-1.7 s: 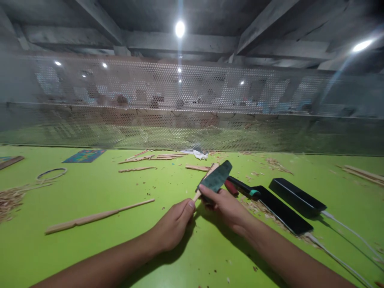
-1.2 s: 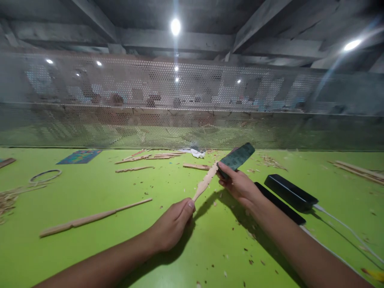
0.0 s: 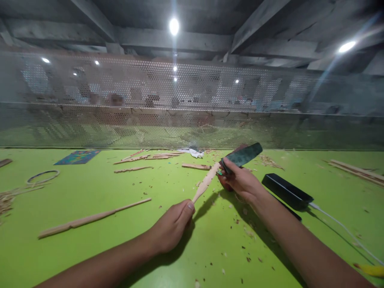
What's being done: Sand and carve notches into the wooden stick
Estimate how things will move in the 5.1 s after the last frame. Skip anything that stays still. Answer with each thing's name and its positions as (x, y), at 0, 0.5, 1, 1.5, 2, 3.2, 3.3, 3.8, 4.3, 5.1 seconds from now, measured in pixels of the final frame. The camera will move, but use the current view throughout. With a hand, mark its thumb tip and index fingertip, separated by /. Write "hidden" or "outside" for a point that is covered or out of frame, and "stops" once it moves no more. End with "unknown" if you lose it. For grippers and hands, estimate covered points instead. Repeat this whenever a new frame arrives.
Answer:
notched wooden stick: (203, 187) (202, 186) (204, 189) (201, 187) (198, 190) (193, 183) (193, 181) (193, 194) (195, 194) (199, 187)
folded green sandpaper: (241, 158) (231, 158) (231, 161) (220, 168) (213, 173) (221, 169) (219, 172) (207, 180) (209, 175) (216, 170)
left hand: (195, 201)/(190, 221) (195, 200)/(189, 220) (197, 202)/(190, 221) (196, 200)/(190, 219) (195, 199)/(190, 219) (187, 194)/(185, 212) (187, 193)/(184, 211) (194, 194)/(186, 217) stops
right hand: (220, 157)/(223, 163) (213, 162)/(214, 169) (211, 165)/(213, 170) (205, 172)/(206, 178) (199, 178)/(201, 184) (206, 172)/(201, 181) (202, 176)/(198, 185) (192, 191)/(203, 204) (198, 179)/(200, 192) (200, 177)/(199, 186)

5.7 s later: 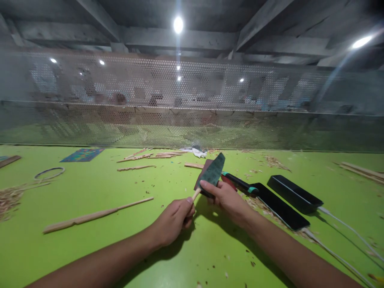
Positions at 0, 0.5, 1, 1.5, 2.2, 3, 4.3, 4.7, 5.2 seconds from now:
notched wooden stick: (198, 191) (202, 186) (201, 187) (203, 183) (204, 183) (207, 185) (204, 183) (197, 180) (194, 186)
folded green sandpaper: (212, 174) (219, 170) (219, 170) (228, 163) (233, 161) (239, 160) (237, 159) (225, 172) (209, 179)
left hand: (195, 196)/(188, 219) (194, 197)/(189, 219) (199, 199)/(190, 214) (198, 199)/(190, 213) (196, 197)/(194, 211) (199, 203)/(195, 211) (197, 198)/(197, 212) (192, 193)/(187, 212) (191, 194)/(186, 210)
right hand: (199, 182)/(201, 192) (207, 172)/(208, 180) (206, 174)/(206, 183) (219, 160)/(215, 170) (229, 153)/(223, 165) (243, 148)/(232, 165) (235, 153)/(226, 169) (220, 171)/(216, 164) (217, 179)/(205, 173)

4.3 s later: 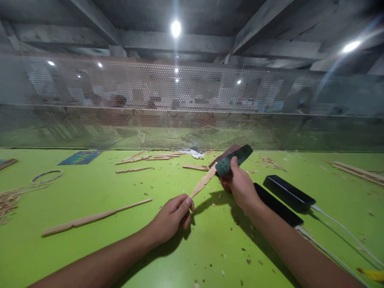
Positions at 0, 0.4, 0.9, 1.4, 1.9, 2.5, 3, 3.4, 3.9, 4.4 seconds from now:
notched wooden stick: (202, 184) (194, 181) (192, 187) (189, 190) (192, 189) (197, 177) (193, 181) (193, 181) (193, 188) (194, 184)
folded green sandpaper: (233, 160) (221, 173) (206, 180) (204, 180) (194, 186) (193, 194) (193, 196) (195, 193) (200, 189) (195, 198)
left hand: (195, 198)/(194, 212) (189, 194)/(185, 213) (189, 195)/(184, 211) (187, 196)/(184, 211) (187, 196)/(184, 211) (187, 196)/(184, 213) (186, 195)/(183, 212) (186, 195)/(184, 212) (189, 197)/(186, 213) (189, 197)/(188, 211)
right hand: (231, 154)/(223, 170) (217, 172)/(212, 165) (214, 179)/(202, 174) (207, 181)/(196, 179) (196, 191)/(186, 188) (200, 189)/(188, 188) (202, 192)/(187, 189) (205, 194)/(189, 185) (206, 194)/(192, 185) (205, 198)/(190, 188)

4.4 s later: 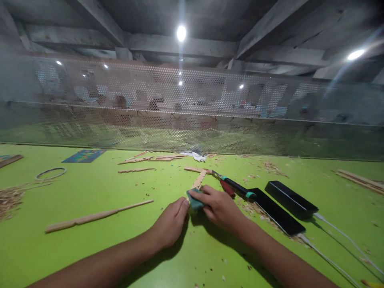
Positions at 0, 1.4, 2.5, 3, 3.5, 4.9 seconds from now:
notched wooden stick: (196, 186) (194, 182) (199, 183) (197, 182) (196, 179) (195, 178)
folded green sandpaper: (196, 200) (196, 195) (221, 178) (209, 187) (202, 197) (204, 199)
left hand: (190, 199)/(189, 213) (188, 197)/(186, 212) (192, 201)/(190, 216) (192, 201)/(190, 213) (192, 201)/(191, 211) (191, 200)/(192, 203)
right hand: (206, 201)/(191, 190) (208, 198)/(191, 187) (227, 175)/(216, 158) (218, 188)/(201, 173) (210, 196)/(192, 182) (213, 199)/(195, 183)

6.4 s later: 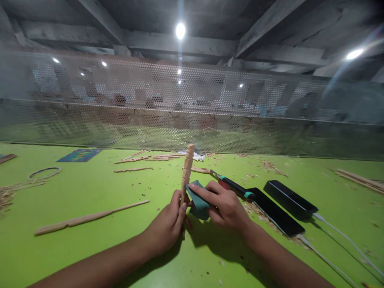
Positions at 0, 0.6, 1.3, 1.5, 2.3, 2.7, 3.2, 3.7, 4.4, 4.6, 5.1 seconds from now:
notched wooden stick: (186, 176) (176, 177) (171, 181) (177, 181) (174, 170) (168, 174) (170, 178) (170, 184) (173, 192) (182, 201) (177, 196)
folded green sandpaper: (199, 201) (199, 201) (201, 200) (203, 194) (206, 189) (205, 212) (204, 218) (202, 232) (204, 243) (204, 237) (200, 240)
left hand: (189, 203)/(190, 203) (185, 198)/(184, 200) (187, 203)/(182, 199) (194, 204)/(188, 198) (184, 186)/(185, 186) (181, 182)/(180, 186) (183, 186)/(181, 191) (172, 173)/(174, 179) (168, 174)/(170, 179) (179, 182)/(177, 185) (171, 176)/(172, 182)
right hand: (209, 201)/(189, 185) (208, 199)/(189, 185) (204, 194)/(193, 182) (206, 186)/(202, 170) (203, 185)/(203, 182) (192, 195)/(190, 195) (193, 189)/(188, 206) (185, 206)/(189, 215) (183, 214)/(185, 223) (185, 208)/(186, 217) (183, 214)/(184, 224)

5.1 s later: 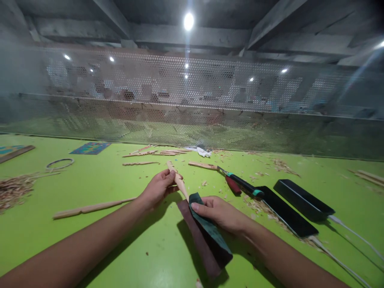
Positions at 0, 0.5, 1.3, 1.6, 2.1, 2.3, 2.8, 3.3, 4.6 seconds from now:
notched wooden stick: (183, 190) (182, 189) (190, 196) (182, 190) (188, 198) (186, 195) (187, 199) (181, 198) (186, 190)
folded green sandpaper: (207, 234) (208, 238) (206, 224) (206, 235) (203, 231) (205, 233) (204, 232) (207, 240) (207, 229)
left hand: (178, 170)/(179, 176) (180, 172)/(179, 172) (183, 173)/(186, 180) (177, 166)/(178, 176) (193, 184)/(188, 189) (184, 174)/(181, 184) (192, 181)/(184, 189) (179, 169)/(173, 183) (186, 176)/(181, 183)
right hand: (190, 207)/(190, 217) (190, 210)/(190, 220) (191, 199)/(191, 210) (189, 209)/(189, 218) (189, 204)/(189, 214) (187, 208)/(189, 218) (187, 205)/(190, 216) (191, 222)/(189, 226) (190, 204)/(193, 217)

